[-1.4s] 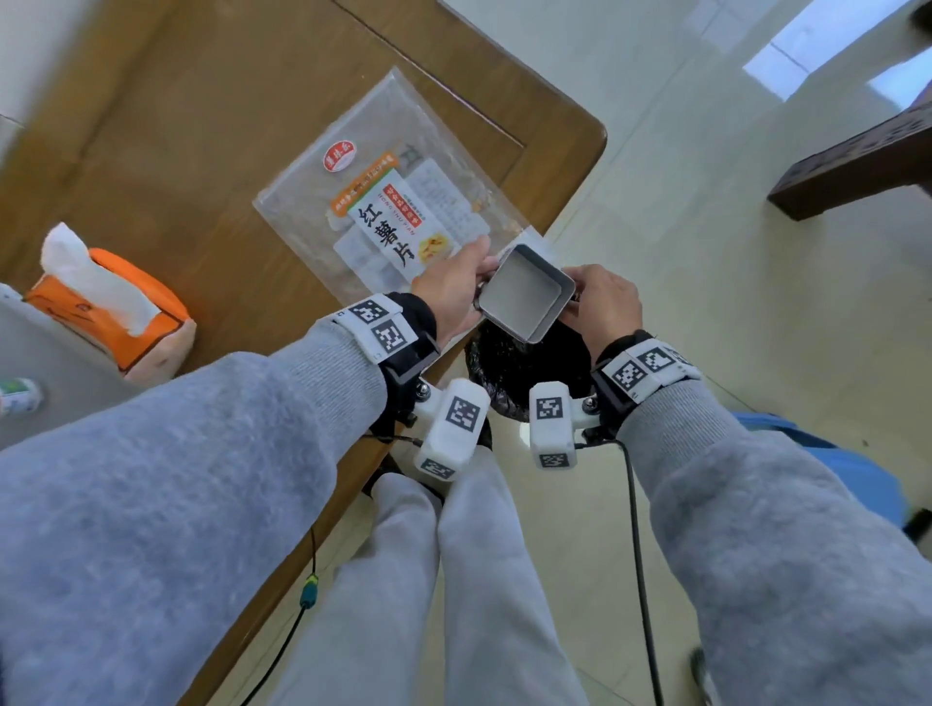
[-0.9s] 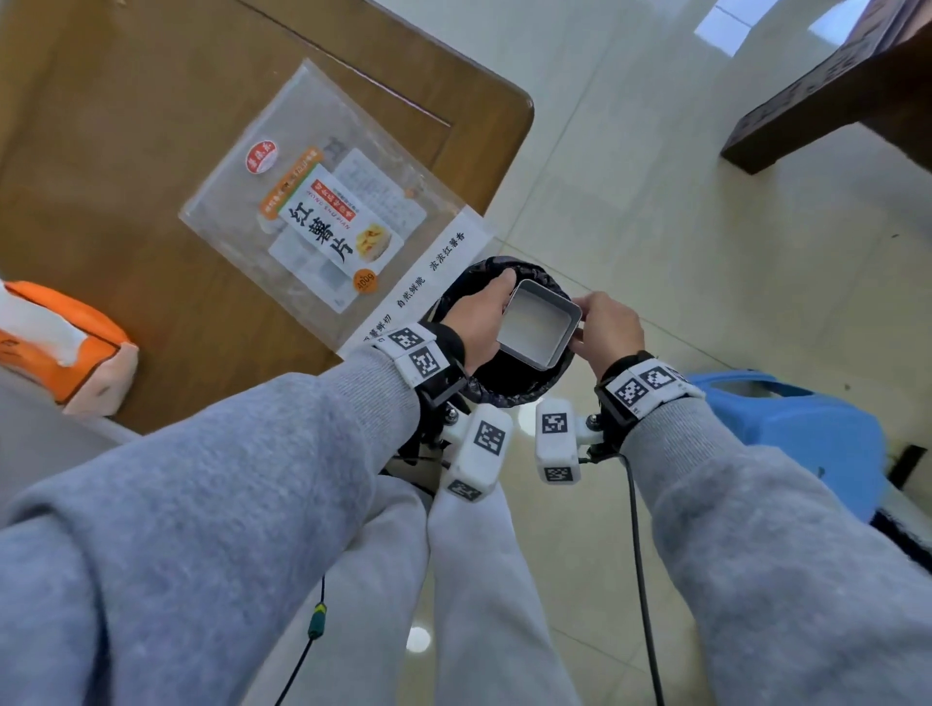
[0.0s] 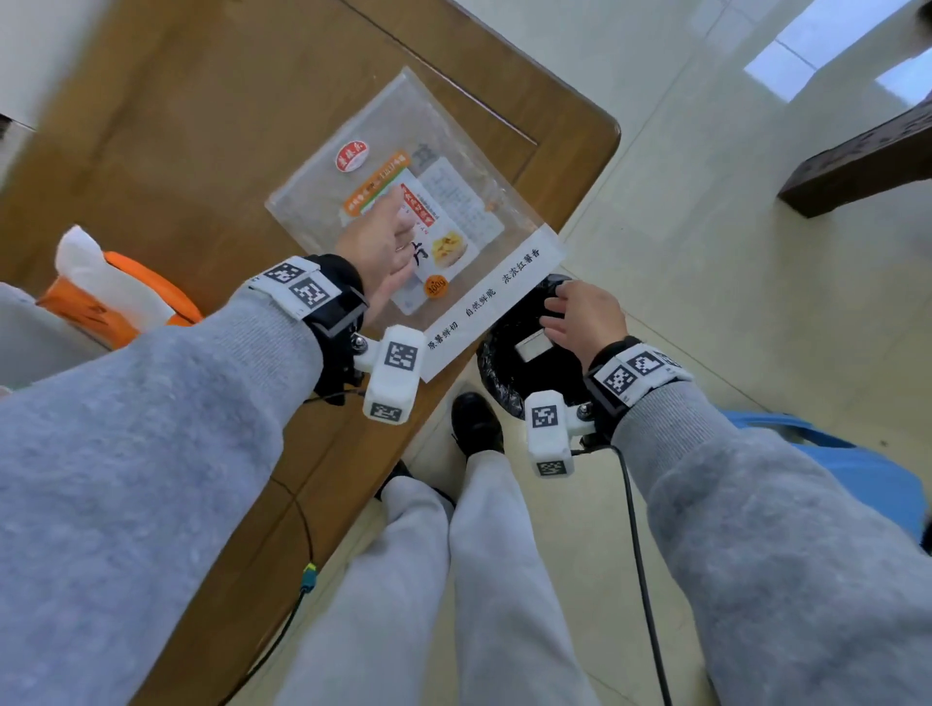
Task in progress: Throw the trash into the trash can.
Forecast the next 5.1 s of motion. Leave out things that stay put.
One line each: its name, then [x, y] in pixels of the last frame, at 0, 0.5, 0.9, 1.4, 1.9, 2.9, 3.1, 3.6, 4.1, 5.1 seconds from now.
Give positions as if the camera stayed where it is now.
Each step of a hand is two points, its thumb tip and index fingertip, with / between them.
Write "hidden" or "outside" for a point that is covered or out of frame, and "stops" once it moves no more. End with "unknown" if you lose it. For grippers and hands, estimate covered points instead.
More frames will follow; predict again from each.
clear plastic snack bag: [415, 221] [488, 251] [487, 263] [496, 275] [546, 301] [564, 315] [566, 325] [620, 358] [661, 422] [685, 420]
left hand: [402, 189]/[414, 224] [476, 257]/[483, 276] [467, 252]/[500, 301] [486, 277]/[525, 293] [502, 308]/[495, 311] [529, 331]/[525, 313] [545, 338]/[550, 326] [605, 368]/[606, 355] [644, 384]/[685, 402] [696, 400]/[690, 399]
right hand: [562, 304]/[559, 314] [611, 268]/[582, 280] [603, 232]/[547, 266] [591, 263]/[531, 296] [609, 308]/[575, 321] [662, 334]/[662, 321] [647, 340]/[643, 338] [698, 397]/[685, 381] [757, 430]/[763, 430] [765, 448]/[736, 435]

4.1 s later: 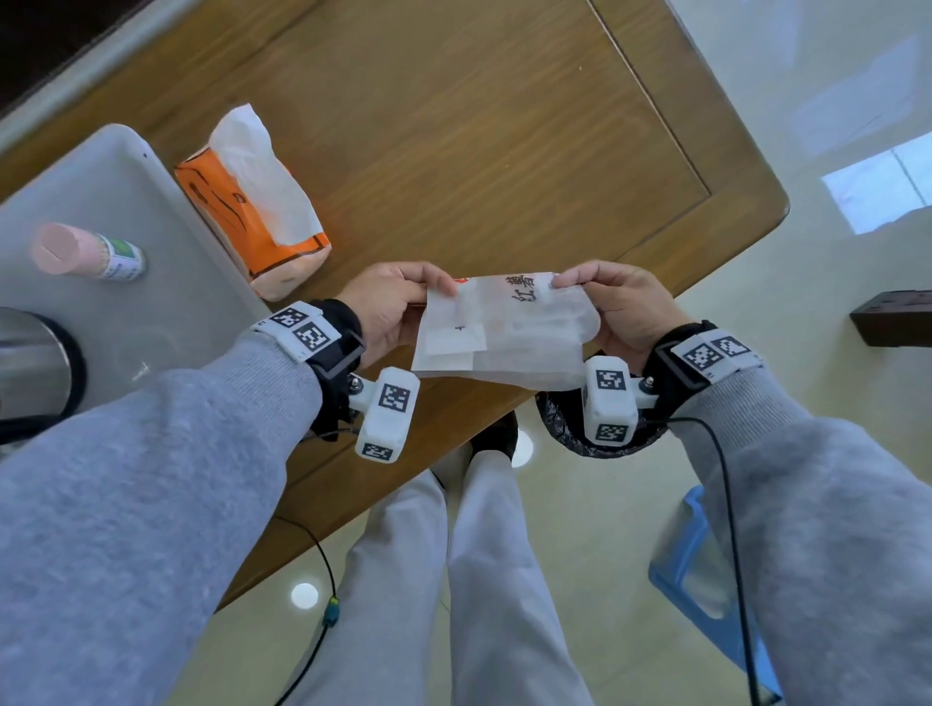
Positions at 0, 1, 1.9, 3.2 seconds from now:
clear plastic snack bag: [504, 329] [554, 317] [580, 319] outside
left hand: [432, 299]/[459, 301] [509, 293]/[515, 295] [495, 285]/[498, 298] outside
right hand: [570, 298]/[559, 295] [588, 312]/[570, 311] [607, 346]/[599, 342] outside

